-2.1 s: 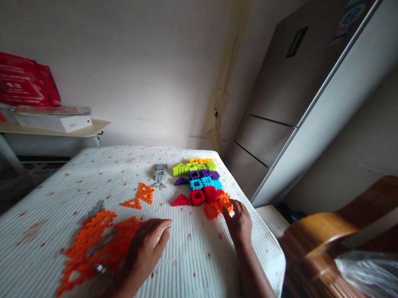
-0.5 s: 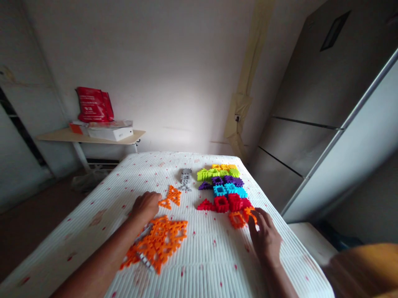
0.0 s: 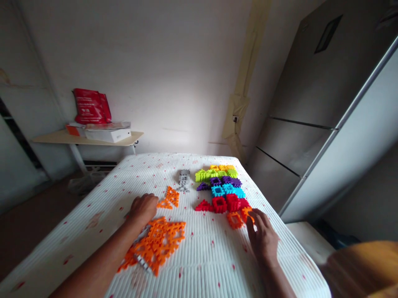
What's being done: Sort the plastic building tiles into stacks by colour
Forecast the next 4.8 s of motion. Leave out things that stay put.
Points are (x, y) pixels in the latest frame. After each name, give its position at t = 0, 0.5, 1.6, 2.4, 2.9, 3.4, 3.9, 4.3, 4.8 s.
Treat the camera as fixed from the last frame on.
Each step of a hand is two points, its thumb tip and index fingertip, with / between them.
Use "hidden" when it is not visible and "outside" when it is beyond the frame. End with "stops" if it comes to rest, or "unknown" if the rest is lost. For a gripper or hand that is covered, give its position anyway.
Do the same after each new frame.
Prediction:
orange triangular tile: (164, 204) (195, 219) (205, 235) (214, 223) stops
orange triangular tile: (173, 199) (173, 199) (173, 199) (173, 199) (173, 199) (173, 199) (173, 203) (175, 202) (196, 225)
left hand: (153, 202)/(154, 207) (182, 224)/(185, 226) (196, 240)/(197, 247) (195, 239)/(196, 247) (181, 222)/(185, 226) (165, 205)/(173, 203) (167, 203)/(171, 207) (167, 203)/(172, 205) (192, 230)/(192, 231)
right hand: (251, 218)/(248, 214) (240, 221)/(235, 218) (212, 236)/(210, 243) (221, 222)/(218, 231) (209, 236)/(207, 244) (206, 237)/(206, 247) (207, 238)/(207, 247) (207, 237)/(207, 247) (209, 232)/(203, 230)

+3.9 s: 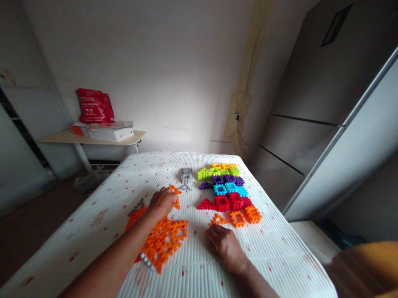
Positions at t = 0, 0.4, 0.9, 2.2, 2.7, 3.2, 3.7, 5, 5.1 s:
orange triangular tile: (176, 201) (177, 201) (199, 223) (219, 220) stops
orange triangular tile: (175, 190) (175, 190) (175, 190) (175, 190) (175, 190) (175, 190) (175, 190) (198, 216) (200, 217)
left hand: (170, 201)/(174, 205) (170, 201)/(174, 203) (195, 228)/(195, 229) (204, 240)/(212, 226) (212, 246)/(216, 232) (212, 244)/(216, 231) (190, 214)/(195, 214) (188, 221)/(196, 219) (191, 223)/(198, 220)
right hand: (209, 236)/(210, 245) (210, 236)/(210, 245) (212, 230)/(205, 228) (231, 222)/(228, 227) (230, 223)/(226, 225) (230, 224)/(225, 223) (228, 222)/(222, 223) (216, 232)/(207, 225) (215, 233)/(207, 224)

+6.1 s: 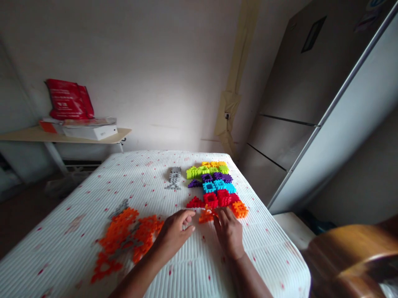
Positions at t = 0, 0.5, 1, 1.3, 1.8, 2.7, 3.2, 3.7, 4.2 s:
orange triangular tile: hidden hidden hidden hidden hidden (151, 215) (208, 211) stops
left hand: (190, 226)/(195, 214) (198, 224)/(198, 225) (197, 222)/(198, 225) (197, 223)/(198, 224) (160, 219)/(167, 216) (138, 221)/(147, 221) (193, 215)/(199, 216) (198, 218)/(205, 220) (198, 218)/(204, 222)
right hand: (219, 215)/(213, 213) (219, 218)/(214, 220) (219, 219)/(215, 221) (219, 219)/(214, 221) (215, 220)/(208, 219) (214, 221)/(206, 221) (223, 213)/(218, 209) (221, 216)/(216, 221) (220, 218)/(216, 221)

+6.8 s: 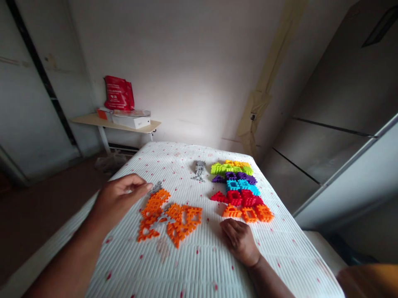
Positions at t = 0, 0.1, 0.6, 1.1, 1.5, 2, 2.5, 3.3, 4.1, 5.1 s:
orange square window tile: (161, 196) (161, 196) (164, 195) (182, 191) (198, 214) (203, 220) (208, 216) (205, 217) (208, 215) (234, 206)
right hand: (225, 229)/(220, 230) (224, 230)/(220, 230) (225, 229)/(220, 229) (226, 228)/(220, 230) (219, 222)/(218, 221) (205, 235)/(208, 221) (210, 230)/(213, 212) (211, 233)/(210, 213) (213, 229)/(215, 211) (237, 219)/(238, 206)

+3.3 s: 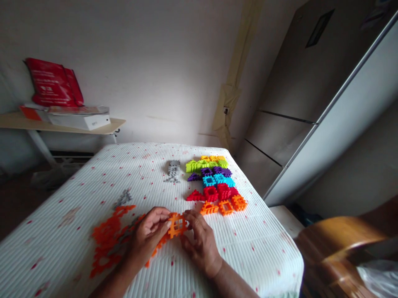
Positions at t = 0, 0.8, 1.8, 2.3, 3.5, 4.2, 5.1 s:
orange square window tile: (177, 224) (181, 220) (207, 206) (240, 201) stops
left hand: (171, 220)/(169, 217) (170, 227)/(174, 212) (172, 229)/(175, 209) (171, 228)/(174, 210) (165, 224)/(170, 213) (165, 226)/(169, 219) (167, 218)/(165, 214)
right hand: (186, 239)/(183, 218) (188, 233)/(189, 214) (213, 217)/(212, 203) (246, 204)/(243, 198) (247, 204)/(244, 199) (251, 201)/(249, 199) (173, 244)/(177, 219)

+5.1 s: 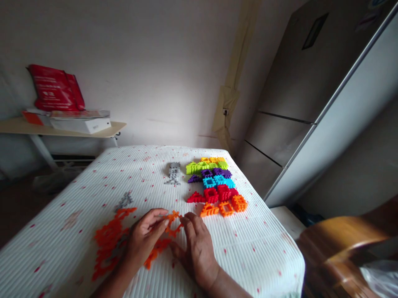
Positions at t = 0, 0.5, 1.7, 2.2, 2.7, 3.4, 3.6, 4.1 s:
orange square frame tile: (173, 223) (214, 207) (226, 208) stops
orange triangular tile: hidden (169, 219) (168, 220) (168, 220) (167, 215) (167, 214) (168, 216) (168, 235)
left hand: (168, 220)/(166, 216) (165, 220)/(167, 215) (164, 225)/(168, 217) (163, 226)/(170, 215) (159, 219)/(167, 217) (158, 217)/(160, 217) (159, 218)/(160, 219) (157, 227)/(158, 233)
right hand: (174, 245)/(178, 220) (216, 219)/(217, 211) (226, 215)/(224, 212) (222, 220)/(218, 219) (222, 220)/(217, 221) (221, 222)/(216, 224) (212, 224)/(207, 222) (176, 230)/(170, 225)

